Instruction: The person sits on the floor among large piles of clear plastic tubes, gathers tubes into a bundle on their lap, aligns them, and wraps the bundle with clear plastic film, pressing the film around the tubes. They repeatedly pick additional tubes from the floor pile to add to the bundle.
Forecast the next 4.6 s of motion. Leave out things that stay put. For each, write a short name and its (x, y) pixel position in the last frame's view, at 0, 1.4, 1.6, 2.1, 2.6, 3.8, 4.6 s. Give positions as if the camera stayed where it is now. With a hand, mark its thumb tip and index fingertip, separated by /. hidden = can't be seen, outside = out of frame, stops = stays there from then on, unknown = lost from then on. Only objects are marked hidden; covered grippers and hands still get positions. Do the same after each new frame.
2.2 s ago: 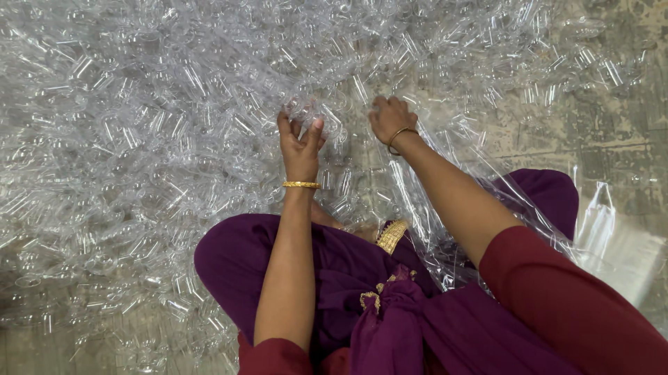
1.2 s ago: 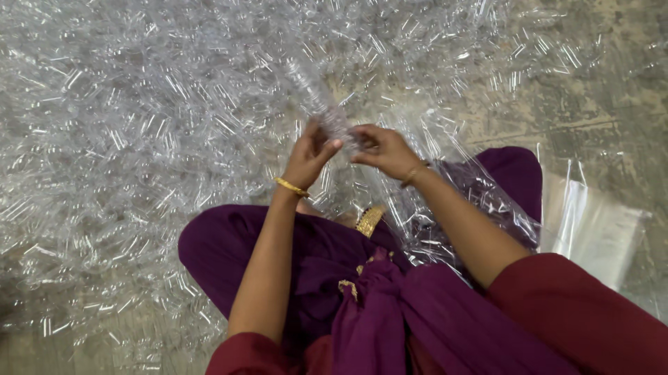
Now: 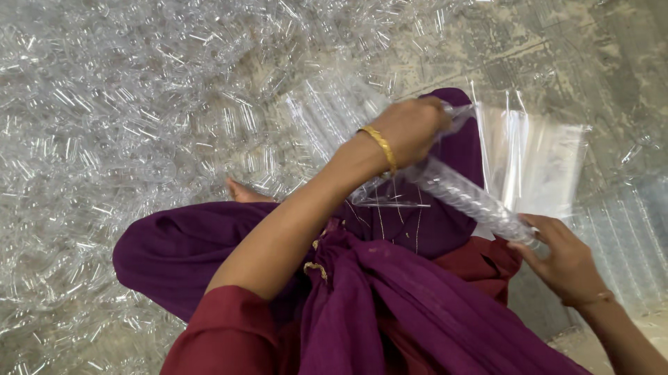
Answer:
clear plastic bag filled with rows of tubes: (371, 141) (480, 181) (479, 182) (465, 196) (419, 188) (414, 184) (351, 199)
left hand: (436, 131)/(456, 121) (343, 156)/(359, 131) (331, 175)/(349, 154) (377, 139)/(394, 128) (288, 80)/(292, 79) (279, 139)/(289, 130) (266, 150)/(261, 142)
right hand: (511, 248)/(523, 217) outside/(612, 180) (659, 203)/(612, 198) outside/(611, 221) (537, 200)/(502, 205) (574, 185)/(522, 199) (471, 87)/(465, 65)

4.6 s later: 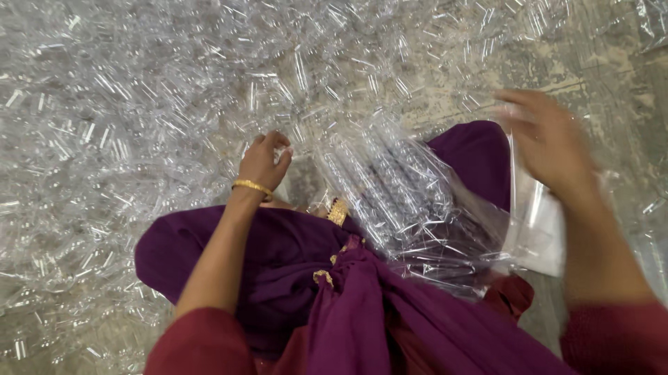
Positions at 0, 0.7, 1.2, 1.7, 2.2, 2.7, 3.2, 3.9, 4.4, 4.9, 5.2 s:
long stack of nested clear tubes: hidden (286, 130) (301, 129) (317, 128) (323, 128) (318, 140) (315, 131) (323, 127) (298, 104) (317, 103) (319, 97)
left hand: (288, 155)/(283, 146) (287, 121)/(285, 110) (312, 137)/(294, 114) (319, 141)/(300, 116) (311, 125)/(314, 108) (310, 126)/(318, 112) (292, 116)/(314, 105) (325, 140)/(316, 99) (299, 136)/(279, 107) (303, 146)/(290, 116) (307, 145)/(292, 113)
right hand: (507, 123)/(503, 100) (367, 150)/(376, 153) (376, 88)/(378, 82) (344, 124)/(347, 113) (362, 101)/(358, 94) (336, 114)/(329, 109) (405, 144)/(392, 127) (363, 72)/(382, 43) (324, 120)/(317, 104) (352, 59)/(363, 37) (362, 82)/(360, 81)

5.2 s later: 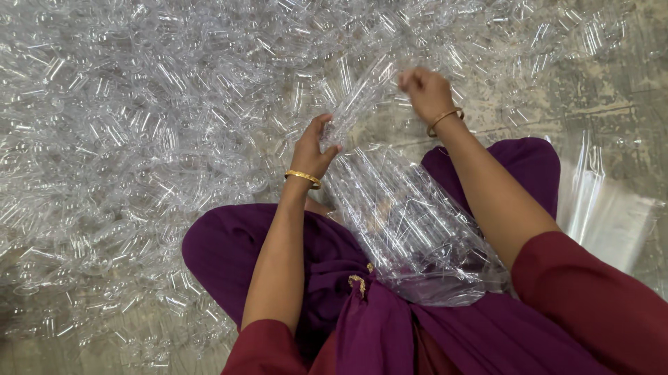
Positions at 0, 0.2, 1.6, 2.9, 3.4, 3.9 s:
clear plastic bag filled with rows of tubes: (405, 225) (405, 225) (405, 225) (456, 211) (434, 190) (454, 194)
long stack of nested clear tubes: (357, 101) (360, 103) (308, 60) (614, 122) (563, 243) hidden
left hand: (340, 148)/(328, 115) (339, 150)/(328, 117) (328, 118)/(305, 91) (443, 129)/(448, 126) (525, 174)/(534, 167) (584, 246)/(586, 231)
right hand: (401, 89)/(398, 89) (422, 146)/(419, 137) (394, 142)/(412, 99) (560, 194)/(595, 172) (585, 285)/(616, 264) (551, 239)/(579, 224)

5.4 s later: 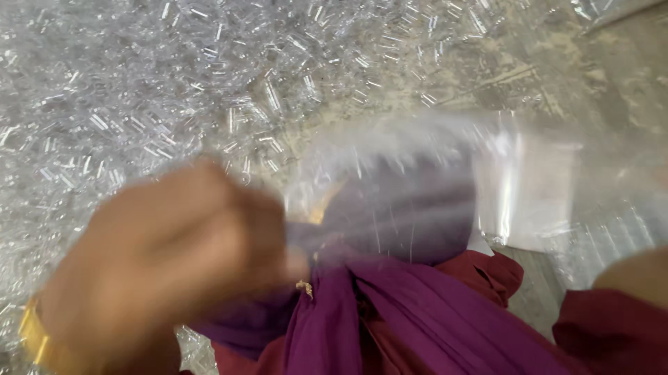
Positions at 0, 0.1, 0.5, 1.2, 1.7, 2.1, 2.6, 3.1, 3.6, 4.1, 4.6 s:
clear plastic bag filled with rows of tubes: (391, 187) (418, 223) (411, 204) (599, 228) (606, 284) (614, 283) (614, 283) (614, 283) (614, 283) hidden hidden
empty clear plastic bag: hidden hidden hidden hidden hidden hidden (501, 184) (484, 175) (367, 103) (298, 142) (289, 142)
left hand: (301, 251)/(293, 227) (312, 343)/(316, 309) (354, 173)/(351, 180) (500, 246)/(534, 214) (272, 212)/(260, 204) (265, 166)/(268, 169) (215, 79)/(221, 77) (247, 61)/(250, 57) (275, 66)/(277, 54) (286, 149)/(277, 122) (261, 140)/(237, 133)
right hand: (623, 142)/(600, 128) (648, 176)/(622, 162) (490, 180)/(481, 179) (561, 233)/(594, 236) (607, 304)/(569, 297) (568, 282)/(555, 287) (524, 191)/(556, 201) (514, 173)/(532, 173) (444, 88)/(446, 78) (306, 144)/(309, 127) (319, 153)/(318, 129)

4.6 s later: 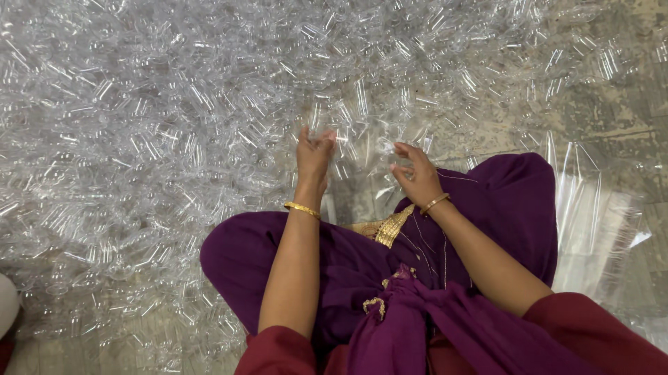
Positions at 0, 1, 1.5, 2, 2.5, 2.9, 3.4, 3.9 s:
empty clear plastic bag: (360, 146) (381, 150) (378, 147) (352, 127) (364, 129) (362, 125) (358, 146) (356, 165)
left hand: (333, 138)/(308, 123) (364, 166)/(350, 139) (357, 149)/(352, 164) (272, 128)/(275, 131) (261, 130)/(266, 129) (262, 130)/(266, 129) (390, 156)/(383, 133) (363, 164)/(379, 155)
right hand: (390, 165)/(395, 140) (405, 155)/(413, 136) (410, 153)/(416, 137) (420, 141)/(442, 129) (455, 107)/(452, 107) (447, 108)/(446, 117) (405, 130)/(405, 141) (417, 174)/(428, 177)

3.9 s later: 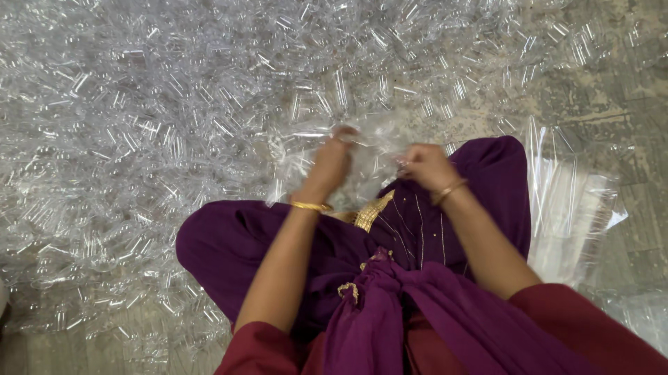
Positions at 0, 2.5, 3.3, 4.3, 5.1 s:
empty clear plastic bag: (339, 156) (455, 3) (548, 69) (448, 69) (498, 87)
scooped heap of short clear tubes: hidden (329, 37) (362, 131) (350, 108) (343, 102)
left hand: (346, 155)/(361, 145) outside (272, 106)/(276, 84) (211, 83)/(219, 84) (222, 68)/(229, 67)
right hand: (400, 164)/(411, 167) outside outside (381, 23)/(365, 11) (432, 22)/(418, 24)

